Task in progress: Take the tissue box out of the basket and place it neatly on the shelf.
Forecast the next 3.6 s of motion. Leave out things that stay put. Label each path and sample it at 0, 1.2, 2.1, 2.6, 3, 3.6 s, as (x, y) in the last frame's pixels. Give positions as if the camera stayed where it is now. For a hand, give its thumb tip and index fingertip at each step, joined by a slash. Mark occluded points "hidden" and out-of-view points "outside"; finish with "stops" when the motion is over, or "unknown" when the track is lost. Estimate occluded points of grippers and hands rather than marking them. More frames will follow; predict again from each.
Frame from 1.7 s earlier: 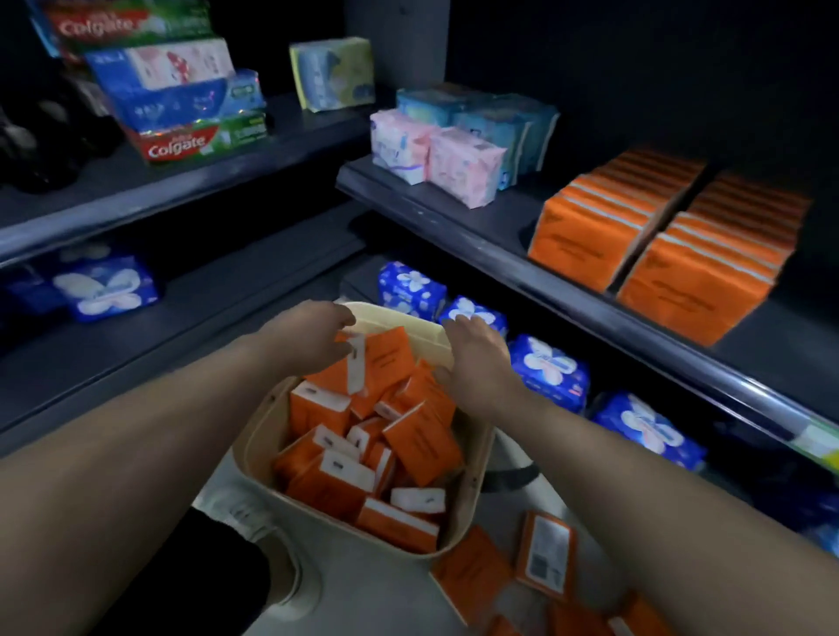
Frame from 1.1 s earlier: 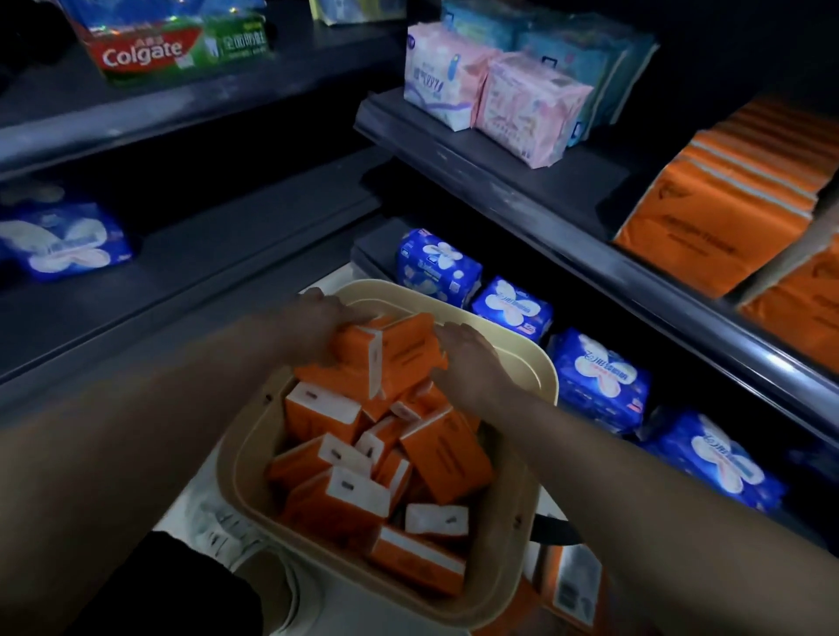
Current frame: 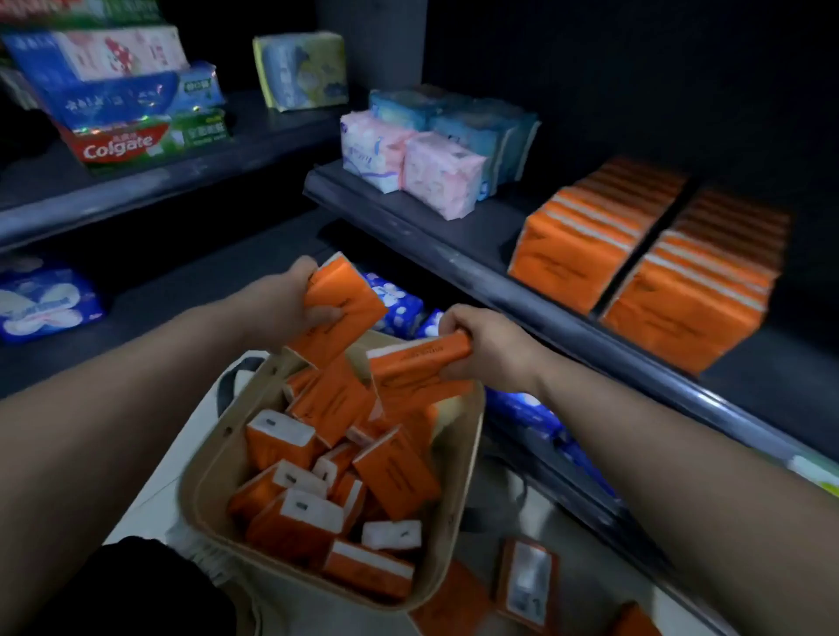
orange tissue pack: (336, 309) outside (836, 269) outside stops
orange tissue pack: (419, 372) outside outside outside (819, 278) outside
left hand: (340, 314)/(319, 284) outside (802, 236)/(797, 229) (794, 227)/(781, 216) (792, 227)/(773, 219) (771, 239)/(755, 217)
right hand: (445, 376)/(447, 347) outside outside outside outside (835, 281)/outside

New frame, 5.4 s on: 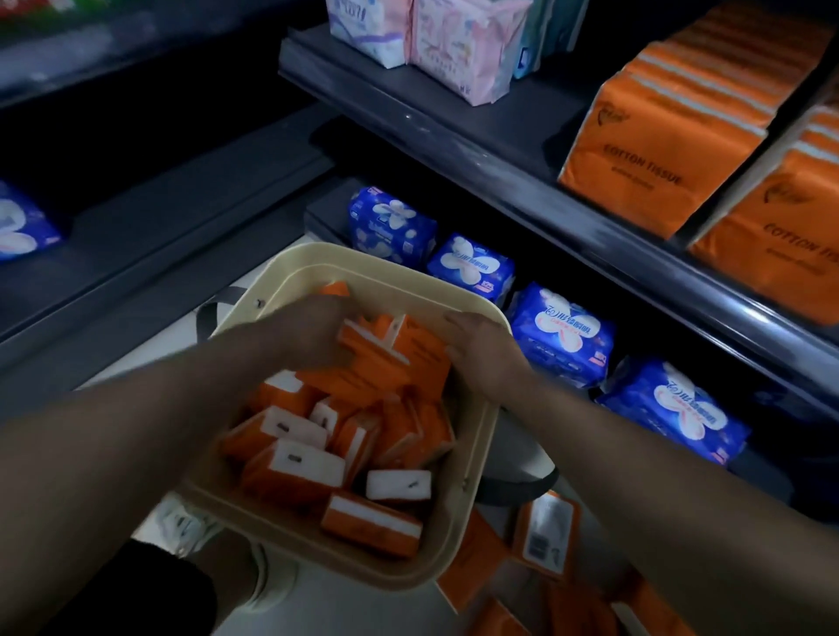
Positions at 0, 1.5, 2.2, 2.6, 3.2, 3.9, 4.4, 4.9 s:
orange tissue pack: (370, 359) (408, 246) outside outside outside outside stops
orange tissue pack: (422, 354) (553, 293) outside outside outside outside outside outside
left hand: (355, 355)/(363, 326) (410, 222)/(388, 193) outside outside outside outside outside outside
right hand: (446, 341)/(443, 310) (586, 260)/(619, 237) outside outside outside outside outside outside

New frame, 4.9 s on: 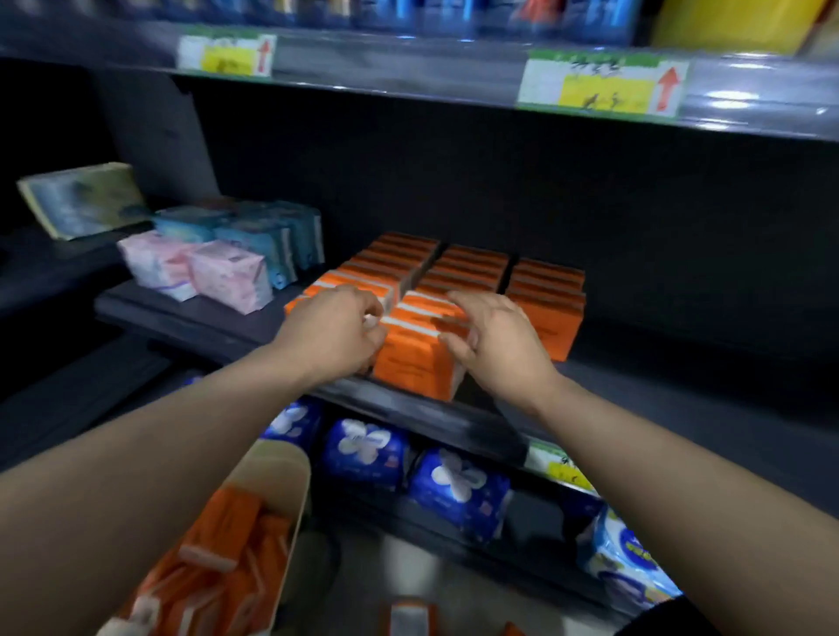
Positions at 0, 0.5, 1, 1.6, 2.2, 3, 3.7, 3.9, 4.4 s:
orange tissue pack: (47, 604) (47, 604) (86, 592) (25, 572) outside (75, 464) (422, 328) (511, 312) (547, 337)
orange tissue pack: (168, 521) (168, 521) (168, 521) (168, 521) (155, 537) (237, 398) (563, 280) (639, 274) (647, 293)
left hand: (387, 326)/(380, 311) (106, 515)/(114, 487) (72, 589)/(89, 563) (6, 589)/(25, 540) outside (74, 459)/(51, 394) (417, 307)/(402, 269) (498, 308)/(471, 273) (542, 332)/(538, 301)
right hand: (442, 338)/(446, 295) (224, 471)/(233, 428) (183, 517)/(187, 495) (166, 512)/(165, 487) (139, 508)/(137, 480) (248, 415)/(238, 385) (597, 309)/(603, 281) (685, 295)/(696, 264) (688, 308)/(699, 280)

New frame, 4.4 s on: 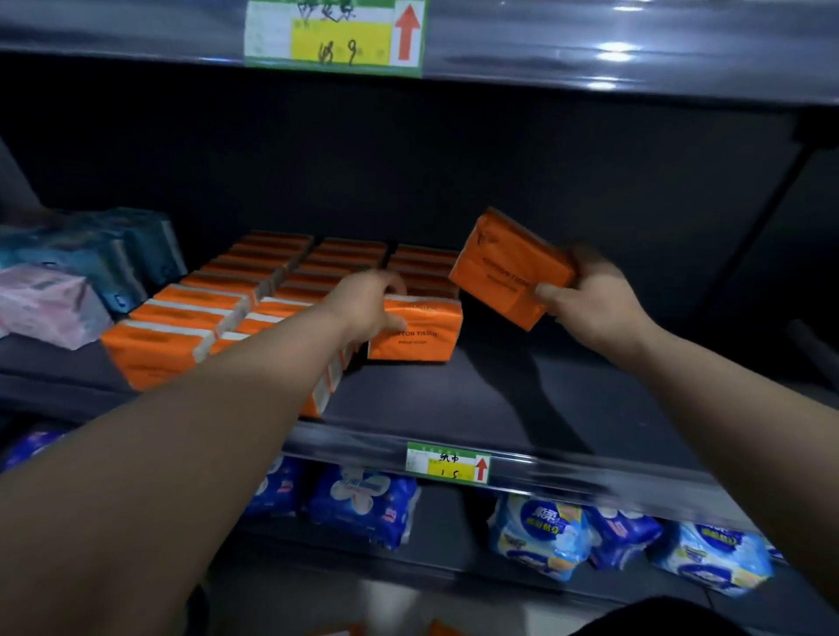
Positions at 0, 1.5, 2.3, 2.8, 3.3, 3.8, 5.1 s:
orange tissue pack: (416, 329) (418, 301) stops
orange tissue pack: (511, 269) (411, 347) (419, 327) stops
orange tissue pack: outside outside outside outside outside outside (35, 522)
left hand: (408, 325)/(403, 291) (329, 312)/(328, 299) (93, 448)/(98, 423) outside outside outside outside
right hand: (534, 282)/(543, 252) (429, 358)/(449, 320) (228, 455)/(237, 382) outside/(22, 556) outside outside (89, 495)/(67, 428)

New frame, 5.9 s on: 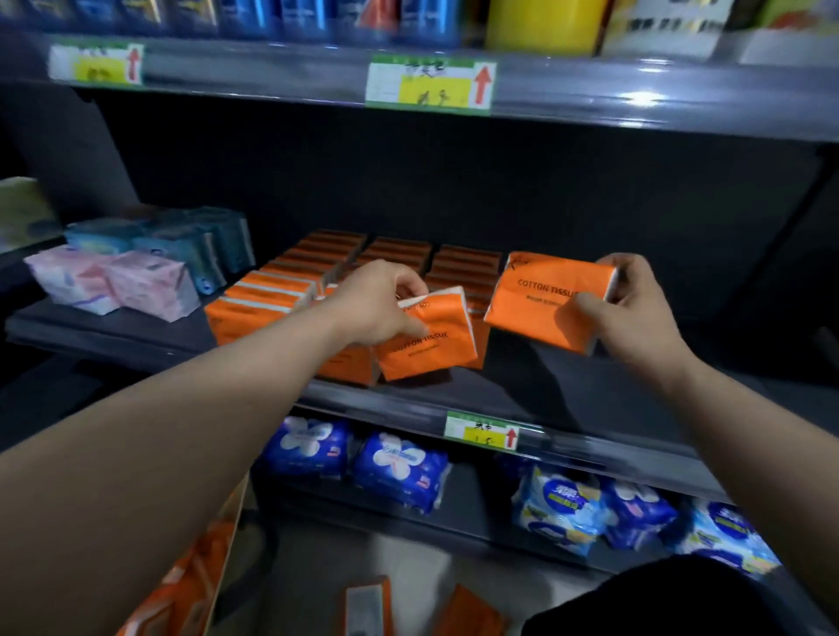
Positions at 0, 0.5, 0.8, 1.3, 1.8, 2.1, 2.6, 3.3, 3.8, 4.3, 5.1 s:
orange tissue pack: (426, 334) (448, 346) (446, 348) (445, 323) (445, 323) (445, 323) (445, 323) hidden hidden hidden hidden
orange tissue pack: (551, 302) (562, 318) (542, 339) (453, 363) (438, 363) (437, 365) (447, 366) stops
orange tissue pack: (161, 539) (161, 539) (161, 539) (161, 539) (161, 539) (161, 539) (161, 539) (161, 539) (159, 533) outside outside
orange tissue pack: (99, 537) (99, 537) (99, 537) (99, 537) (99, 537) (99, 537) (99, 537) (99, 537) (99, 537) (104, 537) (148, 509)
left hand: (431, 333)/(429, 301) (438, 342)/(447, 313) (441, 335)/(431, 311) (401, 312)/(410, 308) (373, 322)/(376, 311) (369, 322)/(371, 310) (197, 411)/(205, 393) (110, 547)/(98, 552) (153, 538)/(140, 536) outside outside
right hand: (577, 295)/(593, 268) (587, 312)/(603, 288) (560, 333)/(579, 309) (481, 373)/(487, 339) (463, 368)/(465, 343) (444, 365)/(458, 326) (301, 414)/(310, 370) (151, 509)/(158, 476) (167, 499)/(164, 475) (106, 523)/(91, 505) (105, 515)/(115, 484)

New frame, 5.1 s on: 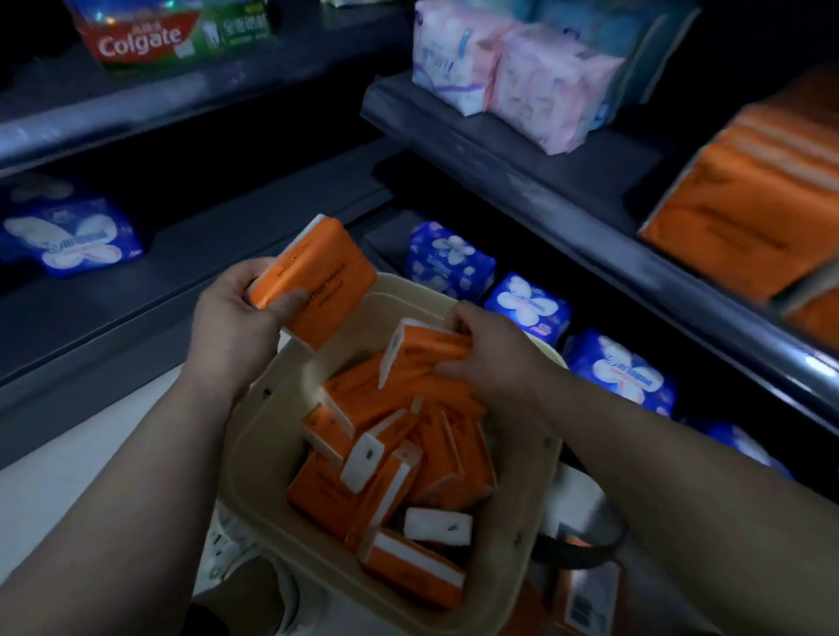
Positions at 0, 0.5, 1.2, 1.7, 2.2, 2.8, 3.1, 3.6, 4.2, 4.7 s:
orange tissue pack: (315, 281) (664, 261) outside outside outside outside stops
orange tissue pack: (426, 357) (743, 286) outside outside outside outside outside outside outside outside
left hand: (304, 284)/(284, 255) (590, 249)/(619, 206) outside outside outside outside outside outside outside (581, 424)/(560, 363)
right hand: (435, 366)/(447, 336) outside unknown

